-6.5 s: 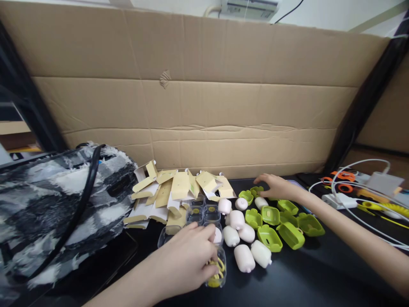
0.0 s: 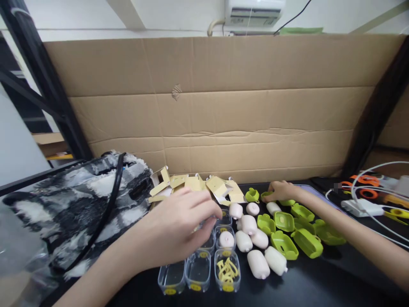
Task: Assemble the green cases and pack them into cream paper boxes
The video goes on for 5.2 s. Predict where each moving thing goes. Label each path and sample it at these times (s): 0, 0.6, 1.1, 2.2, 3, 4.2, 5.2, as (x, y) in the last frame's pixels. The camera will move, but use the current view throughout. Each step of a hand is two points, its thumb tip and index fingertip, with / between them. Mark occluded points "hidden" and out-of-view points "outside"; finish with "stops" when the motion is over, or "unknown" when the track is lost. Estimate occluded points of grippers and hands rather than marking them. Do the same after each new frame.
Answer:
green silicone case: (267, 196) (279, 234) (278, 252) (280, 260) (278, 269) (281, 254) hidden
yellow loop strap: hidden hidden (235, 231) (267, 267) (266, 274) (278, 262) (284, 263)
left hand: (207, 240)/(208, 246) (233, 273)/(225, 276) (232, 226)/(233, 227) (257, 267)/(265, 265) (263, 280)/(274, 279) (269, 277)/(277, 267) (269, 276)/(284, 272)
right hand: (260, 185)/(259, 182) (276, 248)/(267, 221) (276, 274)/(264, 237) (271, 282)/(269, 247) (260, 251)/(260, 266) (273, 284)/(269, 245) unknown

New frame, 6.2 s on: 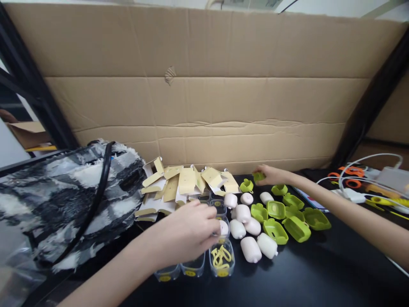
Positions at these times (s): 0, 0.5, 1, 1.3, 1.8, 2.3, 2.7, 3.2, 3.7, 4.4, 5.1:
green silicone case: (259, 212) (259, 212) (259, 212) (259, 212) (260, 210) (275, 199) (265, 231) (264, 257) (265, 265) (269, 255) (267, 255)
yellow loop strap: hidden hidden (223, 250) (220, 226) (228, 217) (230, 211) (243, 225) (255, 254) (255, 259) (264, 251) hidden
left hand: (215, 234)/(213, 240) (226, 251)/(222, 255) (219, 245)/(221, 251) (218, 224)/(220, 230) (227, 220)/(235, 216) (227, 214)/(239, 210) (241, 230)/(249, 224) (251, 255)/(259, 256) (254, 259)/(261, 261) (261, 255)/(263, 254) (264, 291)/(269, 261)
right hand: (252, 177)/(249, 173) (273, 180)/(271, 176) (281, 178)/(280, 177) (276, 196)/(275, 193) (261, 218)/(254, 203) (271, 213)/(265, 188) (257, 248)/(257, 215) (255, 280)/(255, 237) (258, 287)/(256, 245) (259, 276)/(264, 235) (259, 279)/(261, 239)

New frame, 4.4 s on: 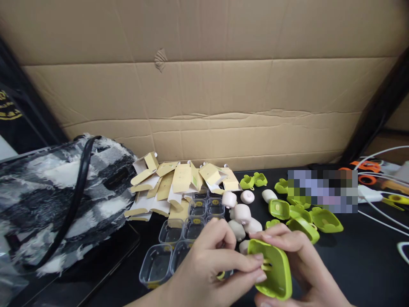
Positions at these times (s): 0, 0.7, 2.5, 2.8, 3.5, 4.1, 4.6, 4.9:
green silicone case: (271, 269) (269, 270) (274, 175) stops
green silicone case: (273, 224) (273, 224) (278, 233) (291, 217) (260, 245) (257, 263) (258, 271) (260, 278)
yellow loop strap: hidden hidden (216, 261) (220, 217) (247, 243) (249, 257) (248, 263) (251, 269)
left hand: (261, 272)/(263, 267) outside/(271, 273) (214, 253)/(218, 261) (219, 218)/(231, 217) (239, 247)/(253, 247) (239, 261)/(250, 264) (243, 264)/(253, 274) (252, 279)/(260, 282)
right hand: (258, 293)/(266, 245) (258, 298)/(261, 250) (290, 246)/(271, 223) (302, 231)/(281, 205) (259, 260)/(254, 226) (258, 277)/(252, 248) (255, 284)/(248, 255) (253, 295)/(248, 261)

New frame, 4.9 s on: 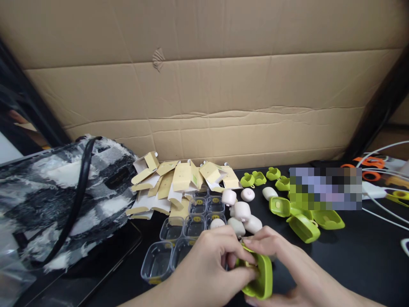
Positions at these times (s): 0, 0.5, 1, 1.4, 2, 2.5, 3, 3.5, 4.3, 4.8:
green silicone case: (258, 274) (262, 247) (265, 261) (277, 205) (272, 219) stops
green silicone case: (300, 211) (300, 211) (300, 211) (300, 211) (300, 211) (300, 211) (302, 197) (317, 179) (263, 235) (258, 252)
yellow loop strap: (250, 264) (259, 242) hidden hidden hidden hidden hidden hidden hidden hidden
yellow loop strap: hidden hidden hidden hidden (214, 268) (217, 259) (219, 237) (222, 227) (236, 231) (243, 243)
left hand: (251, 275)/(258, 278) (268, 290)/(264, 249) (270, 296)/(271, 276) (221, 230)/(229, 233) (209, 265)/(218, 273) (213, 253)/(217, 263) (217, 238)/(217, 247) (223, 231)/(224, 228) (241, 235)/(241, 231) (244, 250)/(250, 245)
right hand: (251, 290)/(246, 257) (257, 262)/(258, 231) (257, 284)/(260, 242) (276, 219)/(266, 197) (303, 209)/(288, 201) (318, 199)/(298, 200) (302, 191)/(299, 195) (307, 164)/(297, 172) (258, 257)/(248, 216) (253, 265)/(251, 233)

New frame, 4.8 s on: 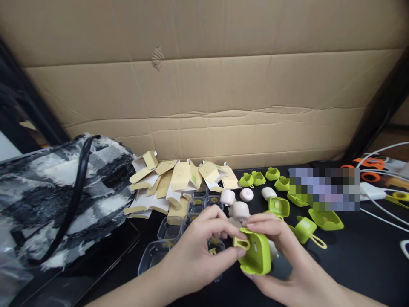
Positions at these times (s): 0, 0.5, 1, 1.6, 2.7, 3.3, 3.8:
green silicone case: (255, 252) (258, 260) (257, 265) (262, 268) (265, 261) (266, 254) (288, 220)
yellow loop strap: (241, 243) (250, 252) (249, 260) (256, 265) hidden hidden (290, 220)
left hand: (242, 250)/(248, 245) (250, 261)/(257, 253) (250, 260)/(258, 265) (261, 272)/(263, 260) (249, 298)/(267, 259) outside/(267, 254) (240, 246)/(252, 223)
right hand: (251, 265)/(249, 233) (248, 270)/(251, 238) (251, 273)/(252, 245) (252, 279)/(256, 247) (257, 273)/(263, 243) (256, 269)/(265, 238) (285, 233)/(278, 202)

